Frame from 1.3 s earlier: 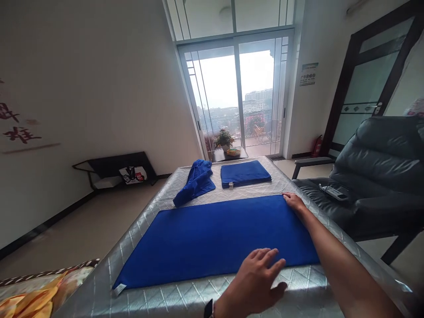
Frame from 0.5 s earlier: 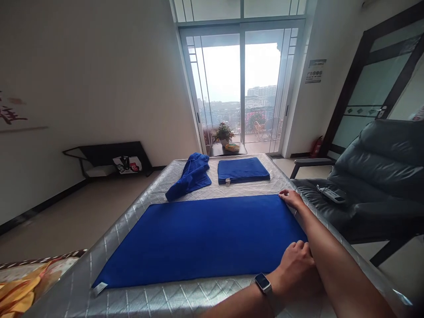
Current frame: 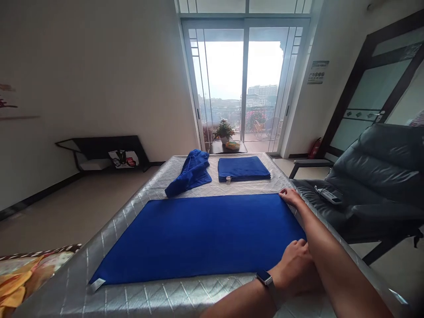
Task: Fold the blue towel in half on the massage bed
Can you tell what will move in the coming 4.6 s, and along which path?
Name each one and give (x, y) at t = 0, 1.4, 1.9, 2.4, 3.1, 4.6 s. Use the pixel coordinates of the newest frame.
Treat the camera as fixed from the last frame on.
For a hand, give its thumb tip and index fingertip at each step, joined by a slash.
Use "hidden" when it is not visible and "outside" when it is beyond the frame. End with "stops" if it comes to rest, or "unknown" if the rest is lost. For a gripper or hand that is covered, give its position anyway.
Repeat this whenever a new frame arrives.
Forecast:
blue towel: (204, 234) (214, 235) (219, 235) (214, 234) (167, 242) (164, 252)
left hand: (325, 266)/(317, 267) (330, 260)/(328, 252) (328, 258)/(325, 259) (305, 266)/(305, 249) (89, 279)/(94, 270) (88, 273)/(97, 264)

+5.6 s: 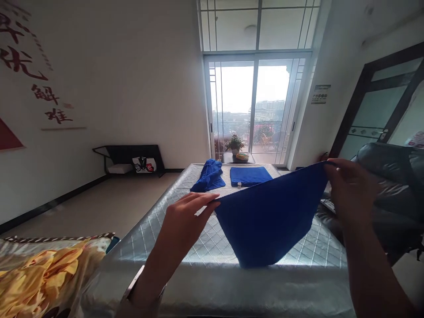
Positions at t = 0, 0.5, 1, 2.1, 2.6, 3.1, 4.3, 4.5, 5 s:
blue towel: (272, 215) (280, 233) (308, 257) (246, 252) (247, 254) (236, 275) (233, 213) (232, 215) (231, 218)
left hand: (220, 201)/(221, 196) (211, 200)/(210, 195) (254, 253)/(269, 247) (191, 271)/(197, 264) (187, 270)/(193, 265) (146, 248)/(144, 238) (201, 231)/(201, 231) (195, 235)/(197, 235) (193, 237)/(196, 238)
right hand: (324, 165)/(326, 161) (342, 191)/(347, 185) (341, 177)/(344, 176) unknown

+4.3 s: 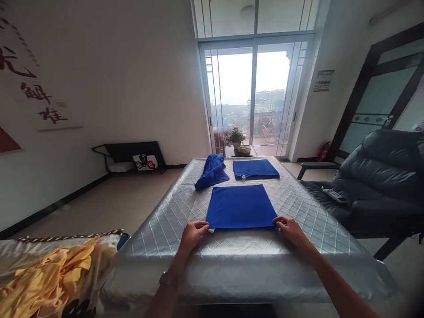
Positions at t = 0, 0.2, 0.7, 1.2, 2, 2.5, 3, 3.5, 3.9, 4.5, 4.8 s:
left hand: (210, 225)/(209, 225) (204, 229)/(206, 229) (202, 230)/(205, 231) (201, 230)/(204, 229) (202, 231)/(205, 231) (203, 232)/(205, 231) (203, 231)/(205, 232) (203, 232)/(204, 232) (226, 227)/(229, 226) (240, 221)/(234, 211) (219, 224)/(210, 213)
right hand: (276, 222)/(271, 222) (276, 225)/(271, 225) (277, 228)/(272, 228) (278, 228)/(274, 227) (277, 229)/(274, 229) (278, 230)/(275, 229) (261, 222)/(262, 213) stops

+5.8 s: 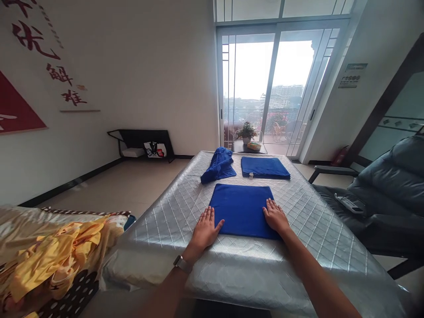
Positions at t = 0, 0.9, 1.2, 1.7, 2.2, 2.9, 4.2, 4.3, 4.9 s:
left hand: (222, 220)/(212, 208) (230, 205)/(221, 197) (224, 205)/(215, 197) (224, 205)/(215, 197) (223, 205)/(215, 198) (268, 197)/(263, 191) (227, 190)/(220, 185) stops
right hand: (264, 209)/(267, 201) (264, 209)/(267, 200) (264, 209)/(267, 200) (260, 195)/(263, 189) (260, 194)/(264, 188) (262, 197)/(263, 189) (261, 193)/(264, 188) stops

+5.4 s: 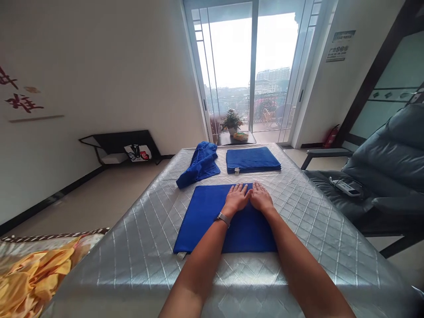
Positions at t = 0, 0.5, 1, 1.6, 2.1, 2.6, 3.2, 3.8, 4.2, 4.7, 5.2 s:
left hand: (251, 191)/(246, 185) (209, 192)/(201, 186) (210, 191)/(202, 185) (209, 191)/(199, 185) (254, 196)/(251, 188) (235, 192)/(232, 185) (213, 191)/(207, 185) (213, 191)/(207, 184) (237, 188)/(230, 182) (238, 192)/(236, 185) (207, 191)/(201, 186)

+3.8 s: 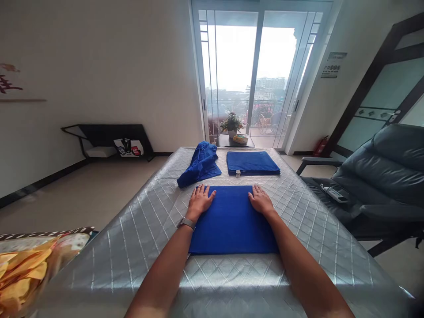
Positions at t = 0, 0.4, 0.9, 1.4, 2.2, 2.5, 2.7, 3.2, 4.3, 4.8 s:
left hand: (215, 192)/(208, 185) (239, 190)/(232, 184) (241, 194)/(237, 187) (209, 192)/(202, 186) stops

